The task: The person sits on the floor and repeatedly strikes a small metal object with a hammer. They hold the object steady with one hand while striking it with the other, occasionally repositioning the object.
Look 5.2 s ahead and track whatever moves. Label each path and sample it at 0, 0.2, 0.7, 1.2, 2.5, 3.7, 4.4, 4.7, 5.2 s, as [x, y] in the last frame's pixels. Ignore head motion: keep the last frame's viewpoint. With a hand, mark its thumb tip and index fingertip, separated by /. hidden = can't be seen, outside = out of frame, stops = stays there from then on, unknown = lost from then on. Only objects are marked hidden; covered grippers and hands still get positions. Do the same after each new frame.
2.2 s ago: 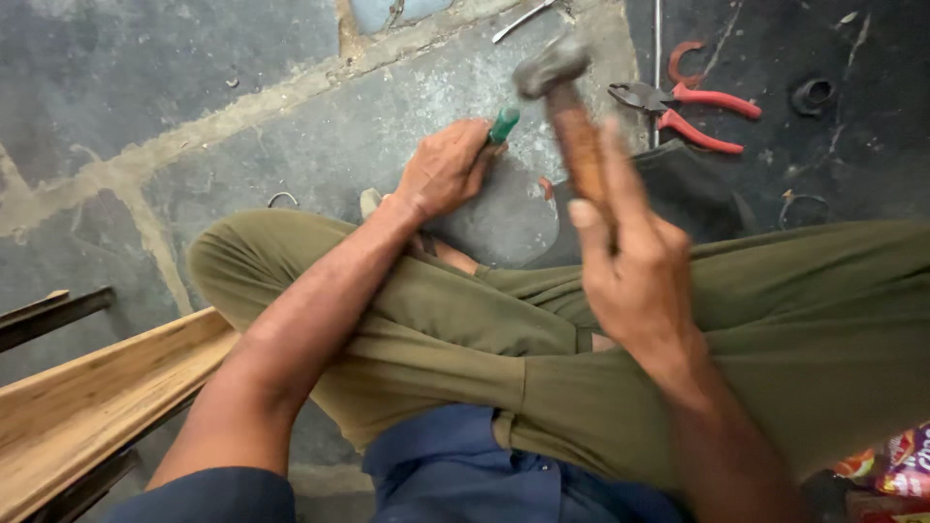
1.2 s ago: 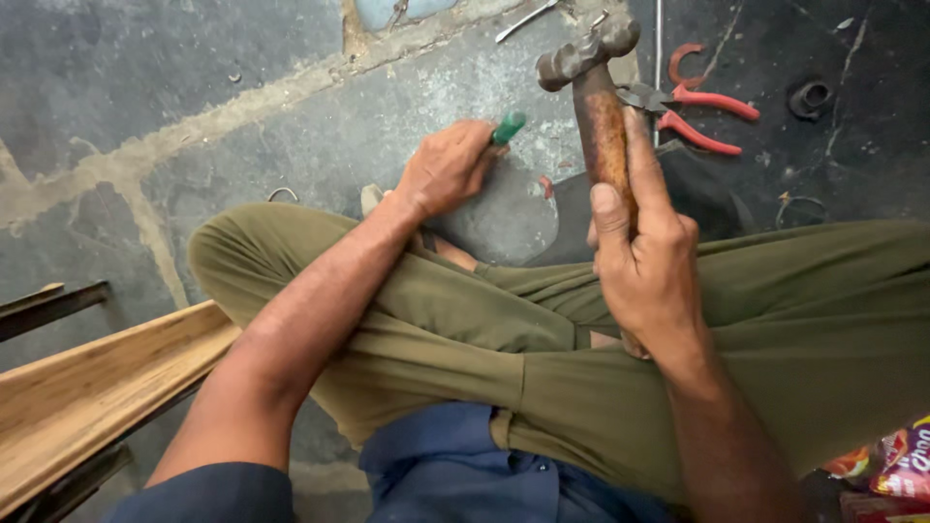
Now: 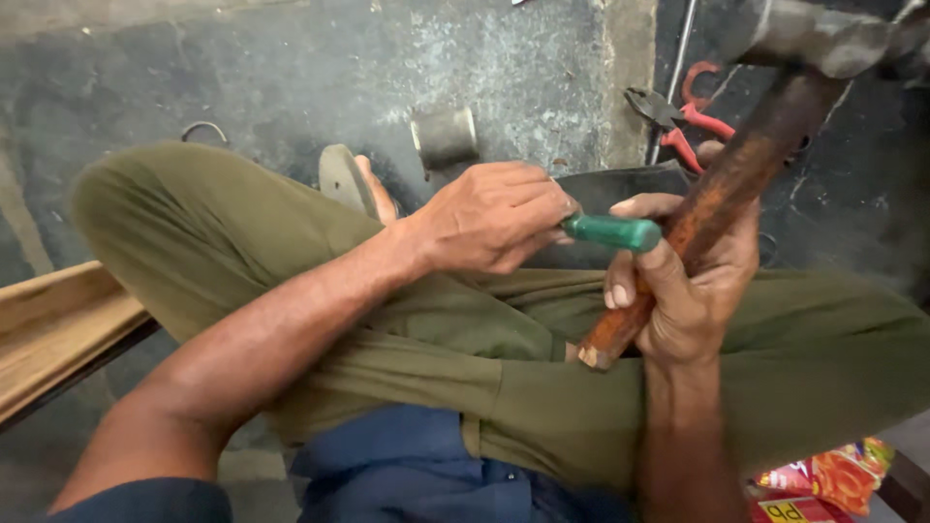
ball-peen hammer with wooden handle: [734, 174] [732, 174] [735, 170] [723, 169] [722, 170] [701, 176] stops
green-handled screwdriver: [573, 227] [573, 224] [575, 232] [585, 251] [578, 235] [585, 257] [587, 268] [583, 275] [581, 278]
left hand: [556, 238]/[563, 214] [562, 237]/[563, 214] [563, 247]/[558, 230] [575, 277]/[568, 262] [567, 254]/[585, 224] [569, 276]/[596, 246] [575, 290]/[598, 300] [569, 296]/[593, 310] [564, 299]/[594, 312]
right hand: [653, 240]/[715, 164] [657, 242]/[719, 163] [648, 235]/[718, 154] [660, 225]/[712, 152] [669, 232]/[704, 153] [602, 241]/[686, 143] [603, 229]/[686, 153] [598, 241]/[685, 165] [604, 246]/[681, 164]

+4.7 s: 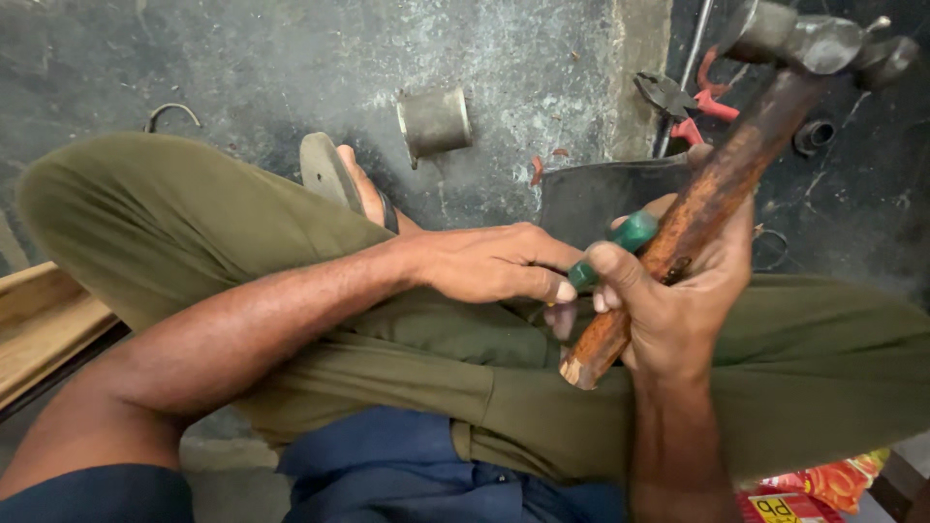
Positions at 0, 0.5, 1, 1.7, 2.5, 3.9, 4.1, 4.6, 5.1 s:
ball-peen hammer with wooden handle: [721, 180] [715, 183] [712, 183] [685, 172] [678, 177] [569, 172] [648, 202] [658, 190] [616, 161]
green-handled screwdriver: [581, 276] [579, 281] [579, 279] [571, 206] [478, 67] [482, 94] [486, 95] [479, 90] [460, 71]
left hand: [566, 297]/[591, 311] [560, 301]/[592, 314] [563, 303]/[588, 316] [571, 218]/[606, 204] [477, 87]/[486, 54] [482, 115]/[485, 85] [488, 116]/[498, 75] [485, 111]/[488, 67] [468, 89]/[463, 60]
right hand: [599, 243]/[697, 161] [605, 251]/[692, 160] [616, 245]/[692, 154] [633, 180]/[677, 124] [651, 172]/[671, 125] [544, 218]/[605, 137] [609, 246]/[725, 169] [617, 237]/[716, 161] [589, 203]/[653, 127]

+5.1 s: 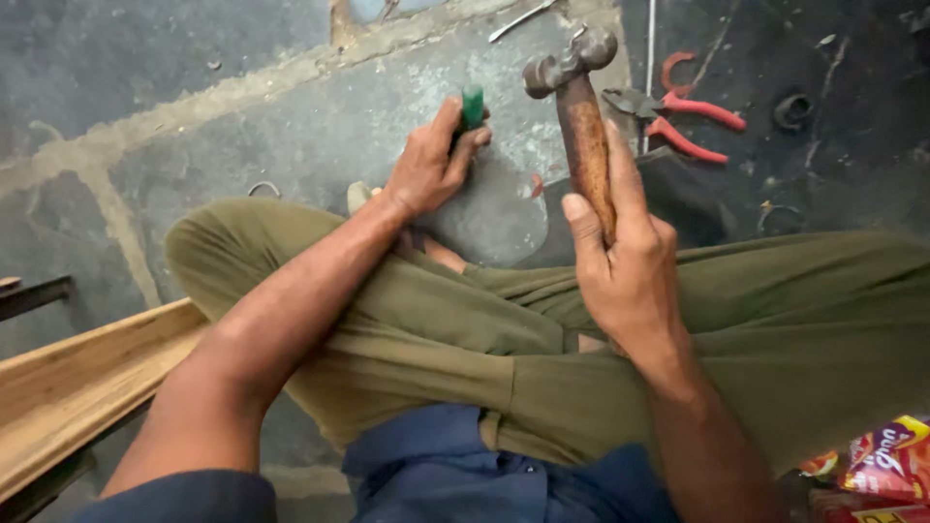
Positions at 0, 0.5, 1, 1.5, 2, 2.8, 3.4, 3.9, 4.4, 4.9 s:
ball-peen hammer with wooden handle: [589, 160] [558, 171] [557, 169] [578, 164] [629, 181] [591, 158] [594, 174] [714, 211] [588, 158] [572, 161]
green-handled screwdriver: [469, 123] [485, 136] [485, 136] [481, 136] [489, 140] [471, 131] [483, 137] [484, 138] [454, 110] [471, 124]
left hand: [478, 136]/[471, 114] [490, 154]/[487, 119] [490, 150]/[487, 115] [487, 153]/[479, 122] [492, 158]/[491, 127] [480, 147]/[471, 123] [487, 153]/[485, 125] [488, 155]/[487, 123] [461, 125]/[461, 106] [477, 140]/[471, 113]
right hand: [573, 199]/[614, 127] [547, 219]/[583, 142] [556, 212]/[605, 132] [563, 206]/[610, 133] [591, 225]/[673, 140] [573, 202]/[624, 133] [571, 225]/[625, 148] [592, 235]/[661, 155] [573, 197]/[618, 128] [562, 202]/[603, 128]

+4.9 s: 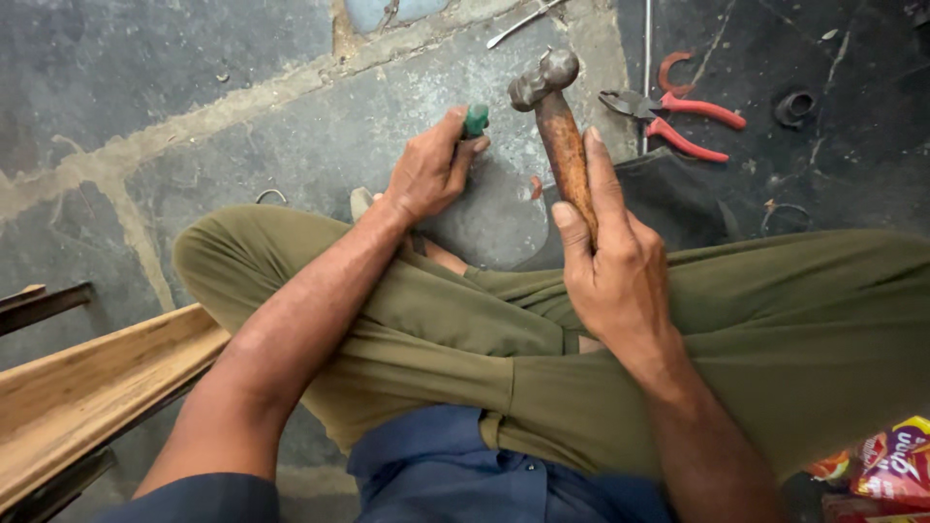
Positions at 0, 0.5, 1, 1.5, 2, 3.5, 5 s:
ball-peen hammer with wooden handle: [568, 163] [547, 176] [548, 171] [575, 157] [567, 164] [564, 160] [534, 175]
right hand: [559, 204]/[598, 130] [540, 217]/[572, 142] [556, 213]/[603, 135] [565, 197]/[604, 127] [557, 203]/[598, 131] [553, 200]/[590, 128] [531, 216]/[557, 141]

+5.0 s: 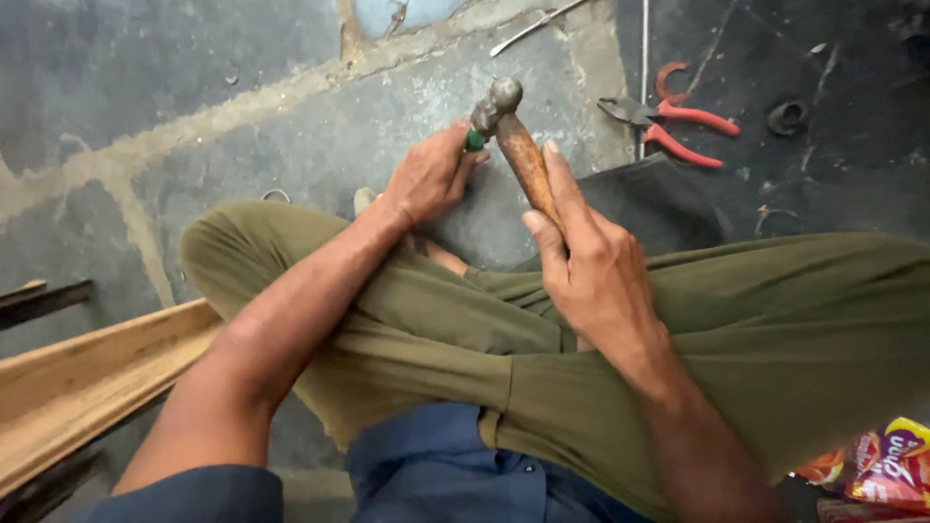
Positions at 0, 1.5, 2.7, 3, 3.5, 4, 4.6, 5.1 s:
ball-peen hammer with wooden handle: [535, 177] [582, 162] [545, 175] [584, 158] [577, 159] [581, 158] [582, 159] [573, 158]
green-handled screwdriver: [474, 142] [470, 139] [475, 143] [479, 159] [427, 128] [457, 136] [469, 113] [447, 81]
short metal cylinder: hidden hidden hidden [427, 166] [448, 185] [454, 160] [457, 149] [448, 154]
left hand: [479, 157]/[471, 134] [477, 155]/[465, 138] [480, 161]/[469, 141] [486, 177]/[478, 156] [439, 143]/[440, 132] [463, 186]/[450, 145] [476, 167]/[457, 119] [448, 88]/[460, 93]
right hand: [532, 217]/[557, 144] [568, 205]/[613, 134] [538, 211]/[570, 136] [572, 195]/[614, 123] [569, 194]/[608, 128] [573, 186]/[607, 121] [573, 186]/[606, 122] [563, 190]/[597, 129]

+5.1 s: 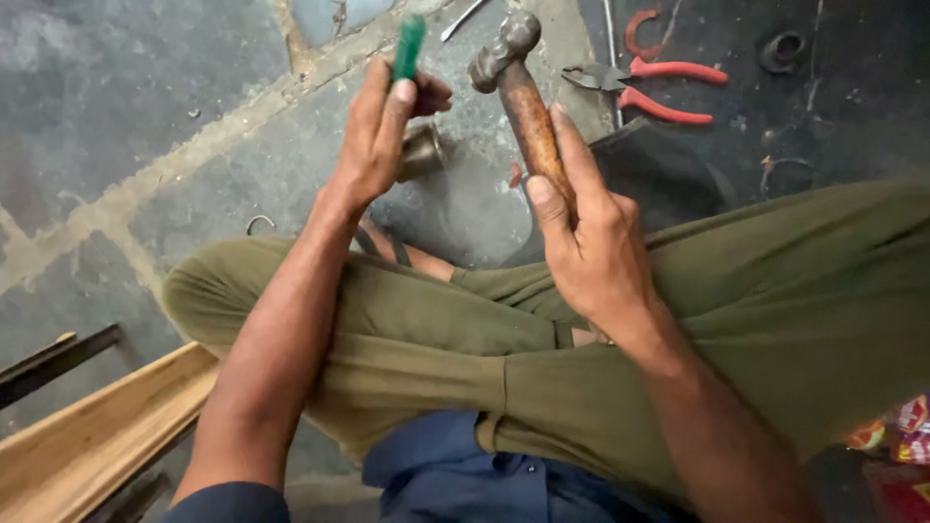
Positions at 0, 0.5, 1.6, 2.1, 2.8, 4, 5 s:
green-handled screwdriver: [403, 76] [440, 99] [407, 97] [408, 57] [426, 69] [455, 110] [442, 95]
short metal cylinder: [418, 153] [437, 207] [423, 115] [424, 127] [424, 127] hidden hidden
left hand: [404, 84]/[421, 85] [445, 111]/[460, 91] [420, 121]/[408, 84] [418, 74]/[434, 56] [438, 82]/[442, 58] [458, 128]/[452, 111] [450, 109]/[450, 94]
right hand: [533, 179]/[562, 105] [532, 178]/[559, 108] [538, 159]/[568, 92] [533, 164]/[561, 99] [532, 164]/[561, 104] [529, 196]/[567, 112] [537, 175]/[576, 94]

